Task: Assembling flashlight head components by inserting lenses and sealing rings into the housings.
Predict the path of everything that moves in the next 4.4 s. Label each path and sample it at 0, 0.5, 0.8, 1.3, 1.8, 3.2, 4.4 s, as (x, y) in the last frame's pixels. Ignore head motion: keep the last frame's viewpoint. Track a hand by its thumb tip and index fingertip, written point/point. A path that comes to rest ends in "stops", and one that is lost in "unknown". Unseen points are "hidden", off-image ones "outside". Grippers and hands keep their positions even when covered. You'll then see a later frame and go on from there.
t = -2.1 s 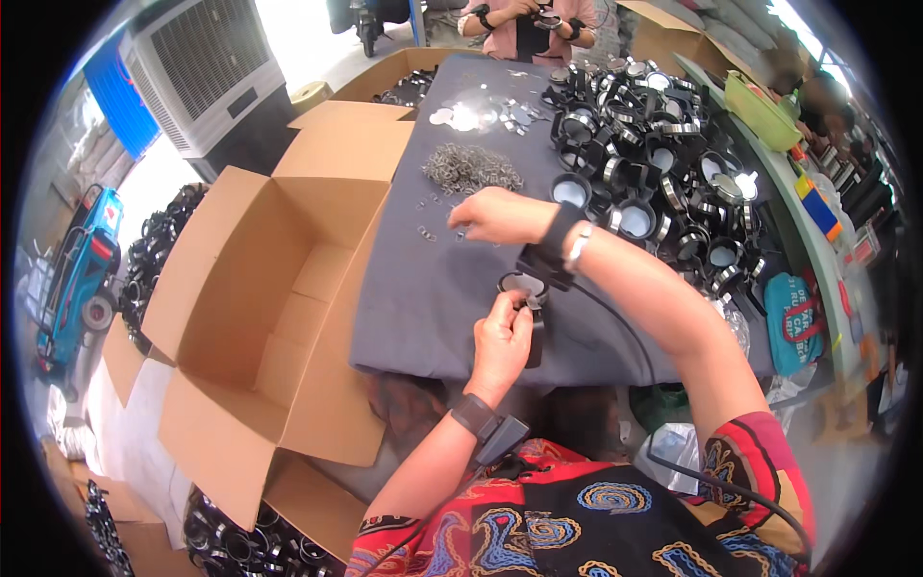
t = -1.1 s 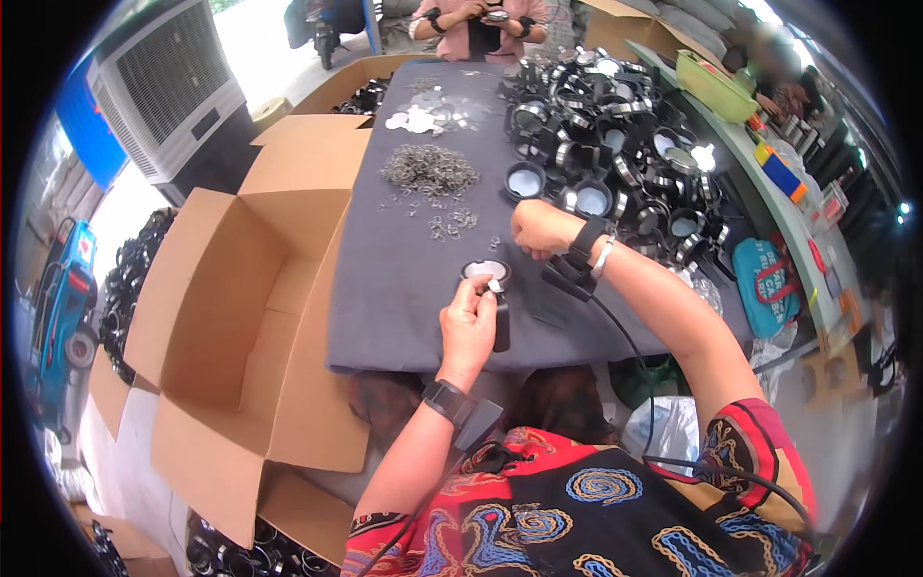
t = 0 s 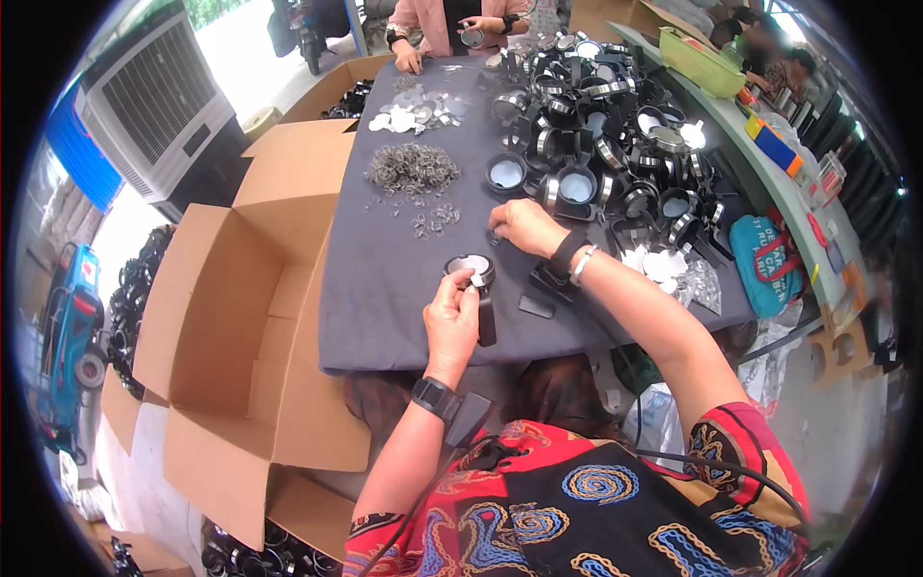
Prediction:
small wire spring: (493, 235) (508, 227) (505, 220) hidden hidden hidden hidden
right hand: (499, 233)/(495, 225) (510, 213)/(515, 214) (511, 212)/(511, 217) (491, 236)/(496, 239) (496, 279)/(499, 272) (671, 289)/(670, 285) (637, 283)/(634, 279)

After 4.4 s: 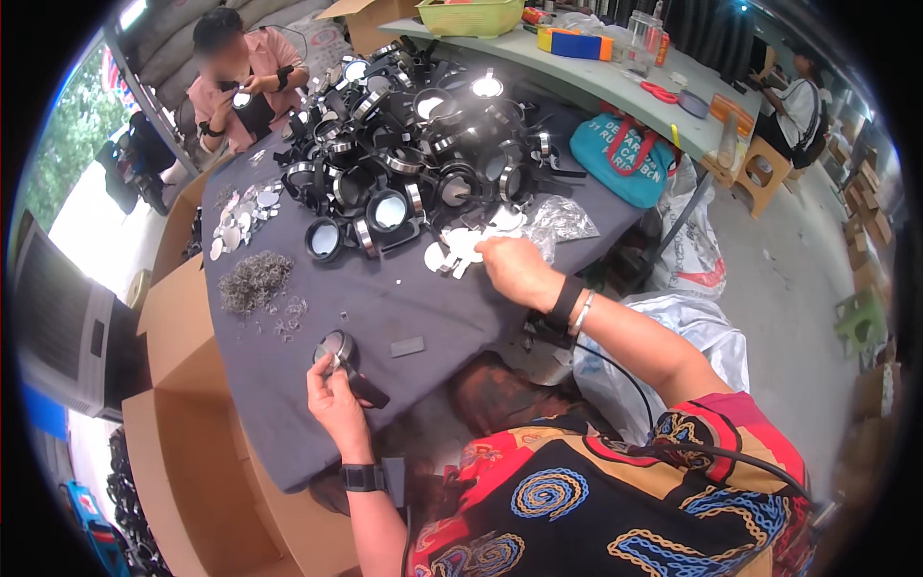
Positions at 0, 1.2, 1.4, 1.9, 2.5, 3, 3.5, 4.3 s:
right hand: (496, 259)/(491, 258) (517, 257)/(519, 253) (497, 269)/(499, 264) (380, 338)/(378, 339) (356, 345)/(350, 343) (352, 347)/(354, 348) (349, 348)/(354, 353) (346, 345)/(351, 346)

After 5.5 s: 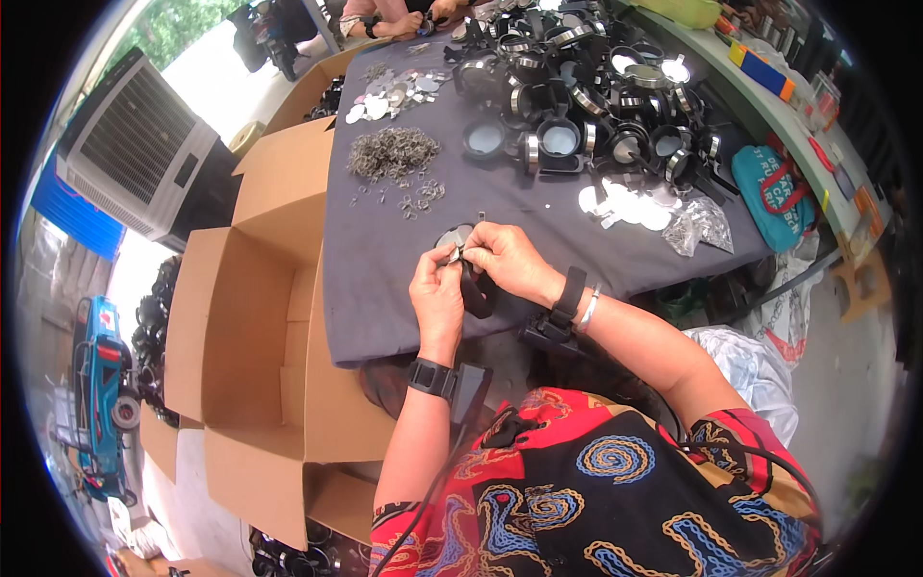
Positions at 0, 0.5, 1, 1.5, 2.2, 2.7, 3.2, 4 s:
black housing with steel rim and handle: (460, 248) (458, 246) (459, 248) (462, 253) (467, 258) (460, 259) (449, 268) (454, 236)
flat grey rectangular bar: hidden hidden hidden hidden (500, 261) (472, 263) (456, 252) hidden
left hand: (452, 261)/(451, 247) (456, 261)/(454, 248) (455, 262)/(454, 248) (455, 264)/(446, 253) (458, 270)/(450, 266) (454, 269)/(453, 270) (459, 271)/(446, 266) (435, 258)/(430, 257)
right hand: (468, 252)/(473, 256) (470, 251)/(475, 256) (469, 254)/(477, 255) (516, 264)/(524, 246) (496, 278)/(492, 267) (470, 274)/(466, 256) (459, 263)/(456, 247) (503, 247)/(524, 224)

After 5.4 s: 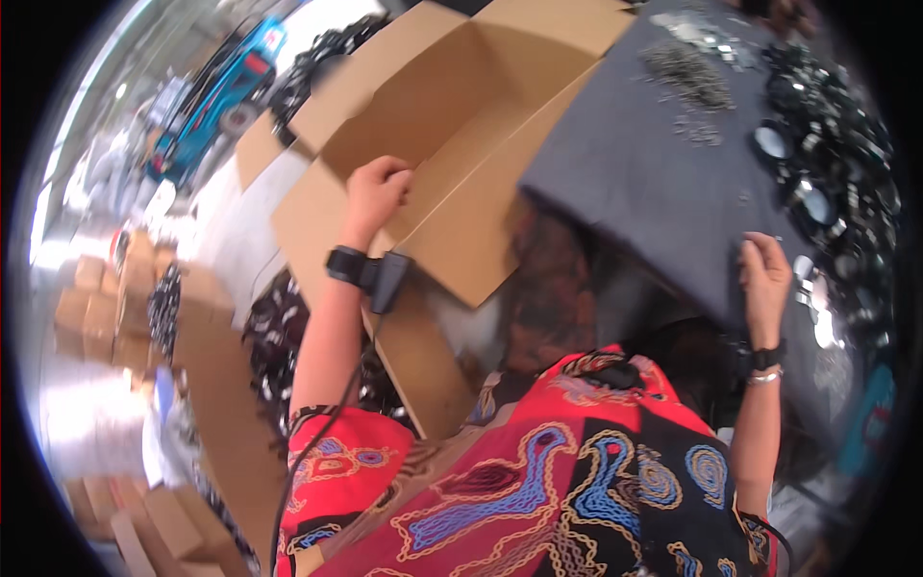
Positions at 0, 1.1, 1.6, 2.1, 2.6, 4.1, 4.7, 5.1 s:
black housing with steel rim and handle: hidden hidden hidden (676, 195) (691, 205) (683, 199) (675, 199) (685, 197)
left hand: (406, 172)/(409, 175) (311, 337)/(311, 337) (332, 234)/(333, 230) (669, 199)/(677, 182) (690, 229)/(691, 185) (682, 226)/(680, 184) (670, 224)/(671, 182) (679, 218)/(677, 177)
right hand: (747, 244)/(744, 237) (713, 257)/(713, 247) (706, 249)/(707, 240) (708, 248)/(710, 242) (717, 252)/(719, 244) (734, 236)/(733, 234) (779, 290)/(782, 284) (782, 302)/(787, 298)

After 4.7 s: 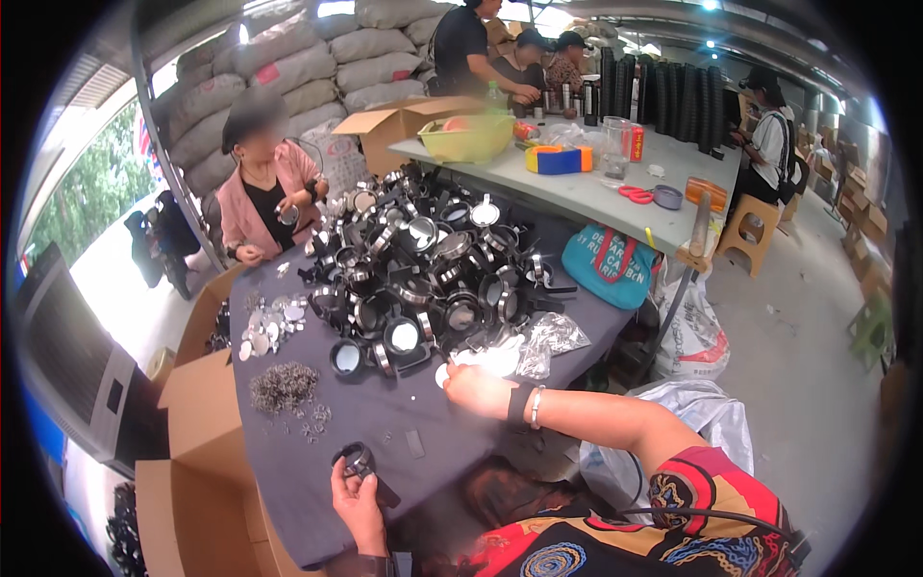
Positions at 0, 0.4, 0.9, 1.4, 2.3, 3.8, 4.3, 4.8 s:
black housing with steel rim and handle: (356, 464) (358, 456) stops
shiny metal disc with tab: hidden hidden (455, 410) (453, 408) (370, 436) (358, 446) stops
left hand: (371, 479)/(344, 459) (369, 471)/(343, 452) (371, 473)/(346, 453) (371, 473)/(346, 453) (381, 461)/(338, 441) (365, 464)/(361, 454) stops
right hand: (462, 392)/(459, 386) (465, 401)/(462, 396) (475, 443)/(475, 439) (473, 442)/(473, 436) (388, 430)/(389, 427) (380, 427)/(375, 424) (396, 431)/(394, 426) (387, 440)/(387, 437)

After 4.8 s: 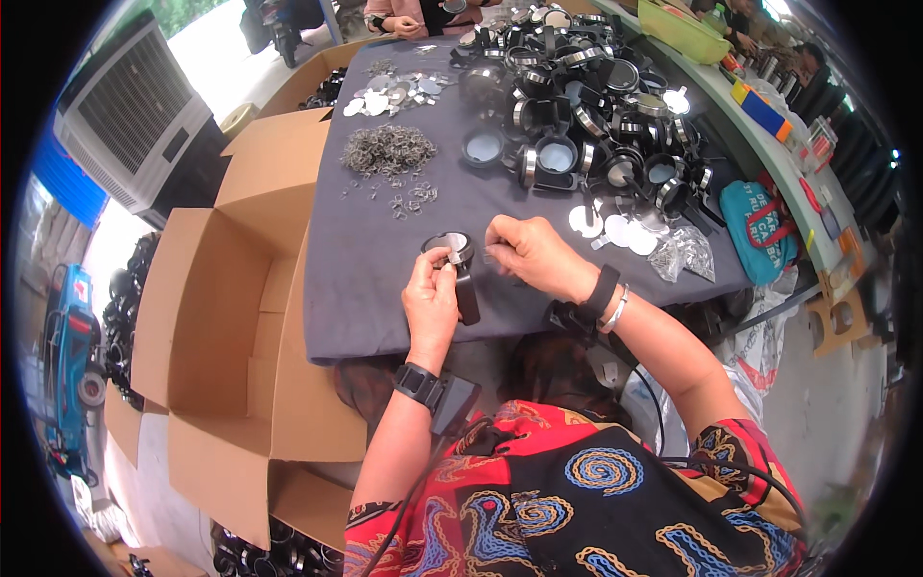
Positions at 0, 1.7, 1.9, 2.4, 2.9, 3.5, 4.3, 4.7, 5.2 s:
right hand: (494, 254)/(495, 250) (657, 259)/(658, 260) (652, 270)/(653, 269) (650, 272)/(653, 268) (650, 266)/(653, 261) (629, 254)/(626, 252) (473, 264)/(465, 263) (471, 262)/(465, 264) (463, 256)/(462, 250)

